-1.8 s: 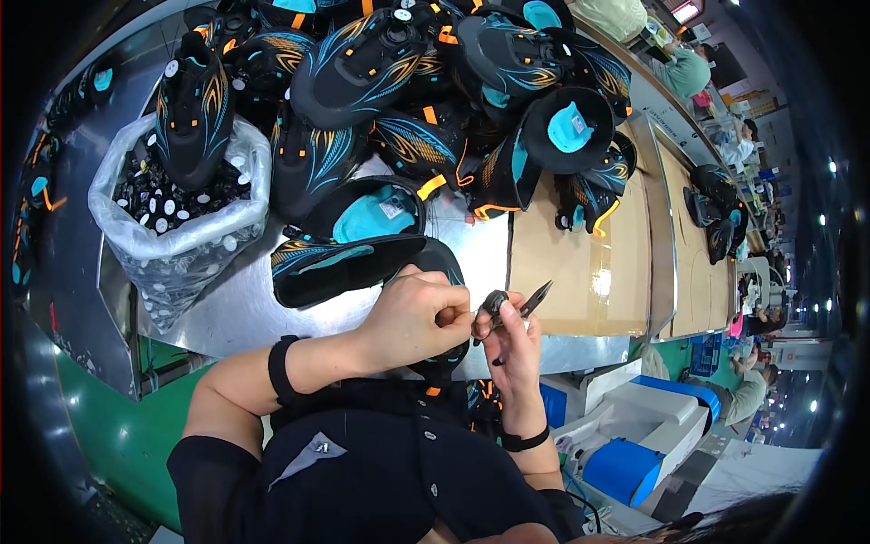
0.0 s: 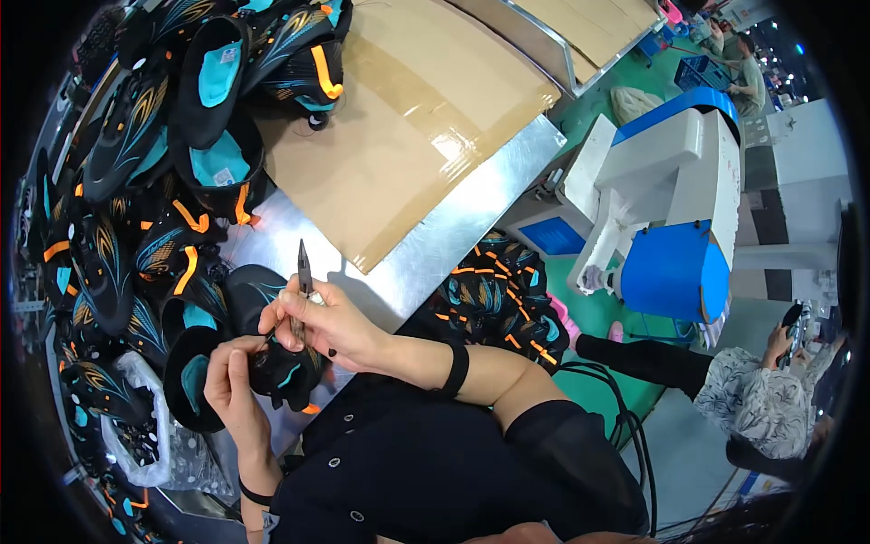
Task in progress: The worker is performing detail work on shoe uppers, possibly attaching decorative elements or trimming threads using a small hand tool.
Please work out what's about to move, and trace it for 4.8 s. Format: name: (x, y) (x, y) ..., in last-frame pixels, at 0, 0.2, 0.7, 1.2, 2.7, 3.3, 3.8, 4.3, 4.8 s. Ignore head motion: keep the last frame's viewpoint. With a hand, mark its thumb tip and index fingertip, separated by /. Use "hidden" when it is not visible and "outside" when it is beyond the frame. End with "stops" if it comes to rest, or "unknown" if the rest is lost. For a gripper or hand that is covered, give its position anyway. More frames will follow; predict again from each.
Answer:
black shoe upper with teal and orange pattern: (276, 343) (276, 343) (276, 343) (276, 343) (245, 380) (213, 361) (213, 361) (253, 330) (269, 310)
small needle-nose pliers: (306, 286) (307, 274) (303, 257) (291, 309) (307, 285) (259, 293) (292, 309) (297, 329) (285, 320)
left hand: (253, 354)/(261, 353) (216, 358)/(223, 357) (273, 351)/(268, 339) (246, 349)/(254, 335) (235, 367)/(252, 384) (198, 334)/(211, 331) (252, 343)/(257, 327) (255, 339)/(262, 340) (260, 349)/(255, 352)
right hand: (284, 296)/(281, 311) (294, 281)/(292, 300) (268, 288)/(263, 302) (265, 322)/(250, 323) (311, 278)/(310, 280) (245, 322)/(247, 328) (282, 316)/(260, 318) (307, 308)/(283, 299) (300, 338)/(260, 308)

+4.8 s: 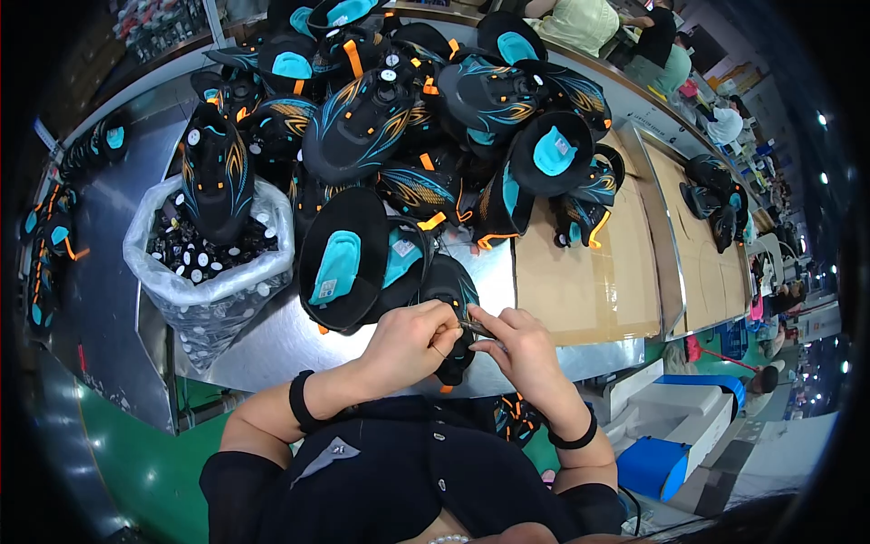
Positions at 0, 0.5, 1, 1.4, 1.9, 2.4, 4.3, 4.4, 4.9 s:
black shoe upper with teal and orange pattern: (449, 310) (448, 309) (498, 314) (638, 291) stops
small needle-nose pliers: (481, 332) (487, 337) (464, 331) (444, 326) (348, 288) hidden (402, 224) (387, 224) (203, 248)
black shoe upper with teal and orange pattern: (216, 174) (216, 174) (216, 174) (216, 174) (216, 174) hidden (214, 96) (220, 198) (393, 320)
pile of black shoe uppers: (415, 136) (415, 136) (415, 136) (415, 136) (431, 131) (508, 140) (486, 148) (471, 140) (471, 140)
left hand: (456, 333)/(447, 330) (465, 340)/(453, 335) (568, 276)/(570, 243) (162, 89)/(160, 70) (229, 68)/(227, 77) (380, 71)/(372, 87) (152, 118)/(162, 94) (142, 220)/(152, 195) (334, 320)/(340, 305)
right hand: (475, 349)/(472, 309) (482, 353)/(482, 319) (617, 257)/(617, 240) (439, 340)/(425, 321) (353, 288)/(338, 244) (501, 240)/(510, 192) (394, 236)/(397, 219) (383, 233)/(379, 223) (211, 204)/(220, 159)

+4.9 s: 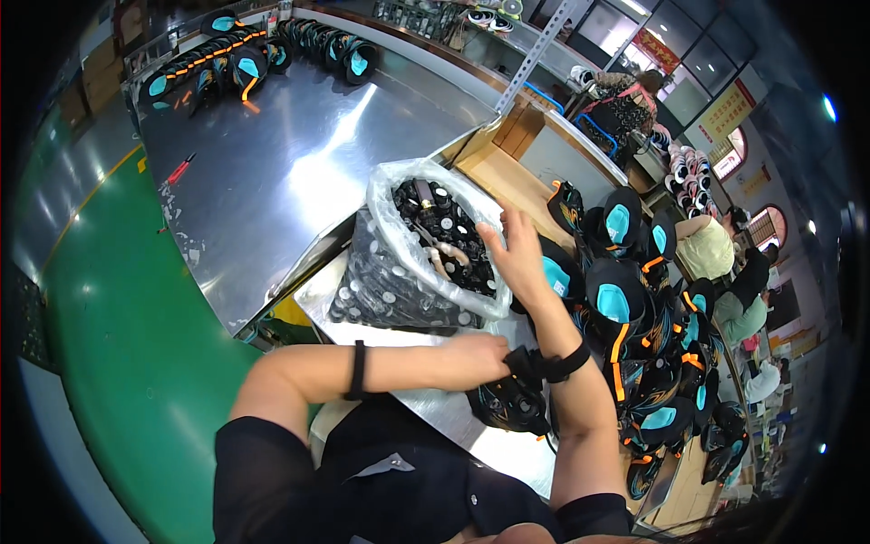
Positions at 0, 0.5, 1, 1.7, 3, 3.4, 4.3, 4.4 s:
left hand: (488, 373)/(498, 366) (382, 301)/(400, 289) (359, 379)/(390, 380) (405, 408)/(442, 394) (398, 384)/(442, 383) (400, 385)/(444, 386) (224, 399)/(236, 394) (240, 407)/(249, 397)
right hand: (480, 228)/(503, 204) (514, 222)/(510, 225) (562, 278)/(561, 274) (405, 478)/(406, 474) (473, 538)/(478, 534) (492, 538)/(487, 537) (318, 543)/(312, 541) (338, 543)/(332, 542)

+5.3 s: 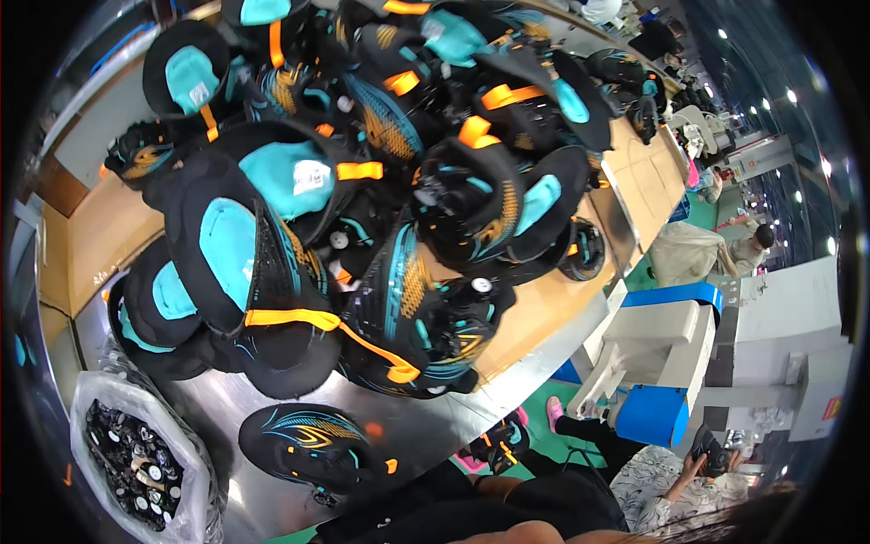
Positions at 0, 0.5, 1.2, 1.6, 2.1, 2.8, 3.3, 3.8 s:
clear plastic bag of lacing dials: (143, 462) (143, 462) (143, 462) (143, 462) (143, 462) (143, 462) (138, 462) (141, 483)
dark lighter with brass tip: hidden hidden (104, 456) (104, 456) (104, 456) (104, 450) (190, 419) (327, 390)
left hand: (312, 478)/(305, 467) (311, 478)/(304, 465) (325, 505)/(318, 497) (310, 492)/(305, 482) (305, 500)/(293, 482) (261, 508)/(245, 497) (212, 446)/(192, 412) (243, 474)/(229, 450)
right hand: (456, 473)/(455, 473) (451, 466)/(449, 462) (428, 423)/(428, 422) (435, 413)/(434, 411) outside (125, 453)/(119, 463) (167, 418)/(165, 406) (311, 392)/(296, 367)

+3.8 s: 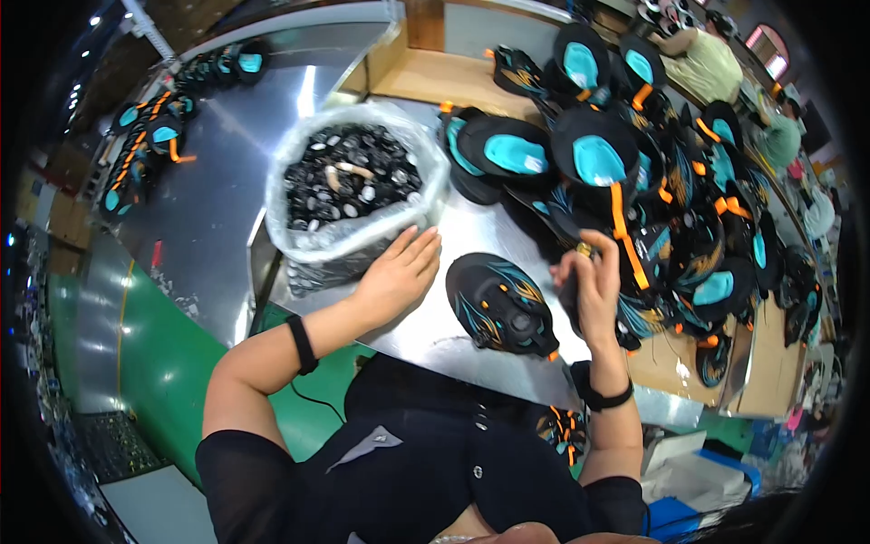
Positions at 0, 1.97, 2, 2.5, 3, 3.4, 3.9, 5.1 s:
black shoe upper with teal and orange pattern: (500, 305) (469, 317) (469, 316) (468, 315) (467, 316) (466, 318) (464, 319) (484, 326)
dark lighter with brass tip: (579, 267) (538, 326) (537, 324) (526, 330) (527, 332) (530, 334) (529, 333) (512, 361)
left hand: (421, 279)/(436, 257) (499, 331)/(502, 343) (498, 330)/(500, 344) (498, 330)/(501, 346) (501, 331)/(491, 349) (498, 328)/(488, 343) (497, 331)/(492, 346) (463, 274)/(472, 269)
right hand: (577, 256)/(579, 238) (558, 308)/(527, 310) (554, 303)/(527, 307) (541, 307)/(524, 301) (542, 313)/(525, 307) (542, 313)/(525, 308) (543, 313)/(525, 307) (494, 351)/(494, 334)

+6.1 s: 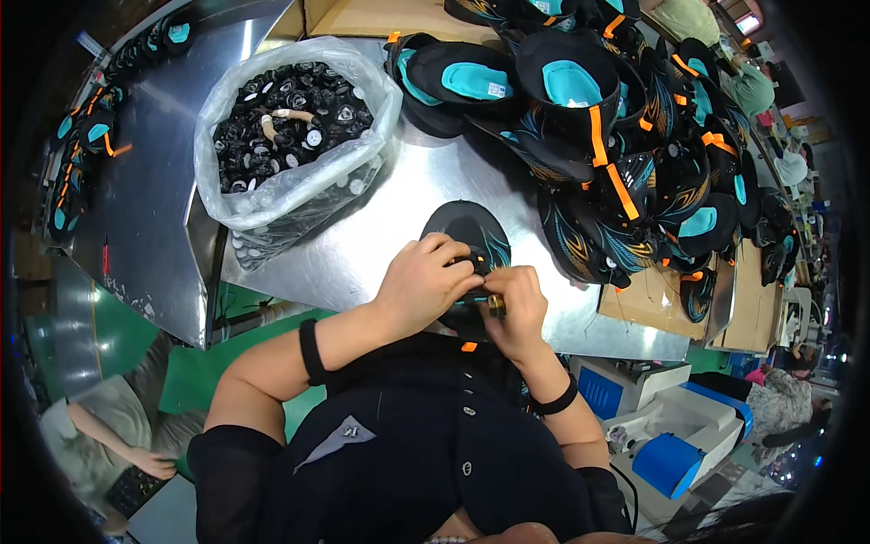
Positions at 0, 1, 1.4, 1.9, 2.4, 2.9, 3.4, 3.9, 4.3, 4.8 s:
black shoe upper with teal and orange pattern: (465, 265) (178, 204) (140, 188) hidden hidden hidden hidden hidden hidden hidden
dark lighter with brass tip: (495, 305) (533, 225) (555, 173) (531, 268) (549, 232) (571, 185) (594, 129) hidden hidden hidden
black shoe upper with teal and orange pattern: (416, 86) (453, 78) (461, 81) (423, 251) (419, 246) (413, 244) (440, 253) (452, 262) (463, 256) hidden
black shoe upper with teal and orange pattern: (568, 87) (568, 87) (568, 87) (568, 87) (578, 87) (523, 59) (565, 48) (523, 227) (509, 201) (483, 201)
left hand: (473, 293)/(463, 276) (171, 183)/(174, 173) (316, 309)/(245, 188) (402, 279)/(436, 267) (389, 270)/(419, 265) (368, 273)/(401, 257) (399, 280)/(430, 264) (412, 282)/(431, 264) (418, 277)/(435, 256) (421, 275)/(433, 253)
right hand: (488, 305)/(491, 283) (421, 31)/(427, 32) (509, 163)/(528, 153) (530, 271)/(540, 260) (570, 157)/(595, 131) (503, 77)/(533, 50) (582, 134)/(615, 130) (582, 279)/(566, 285) (561, 240)/(556, 242) (540, 231)/(537, 230)

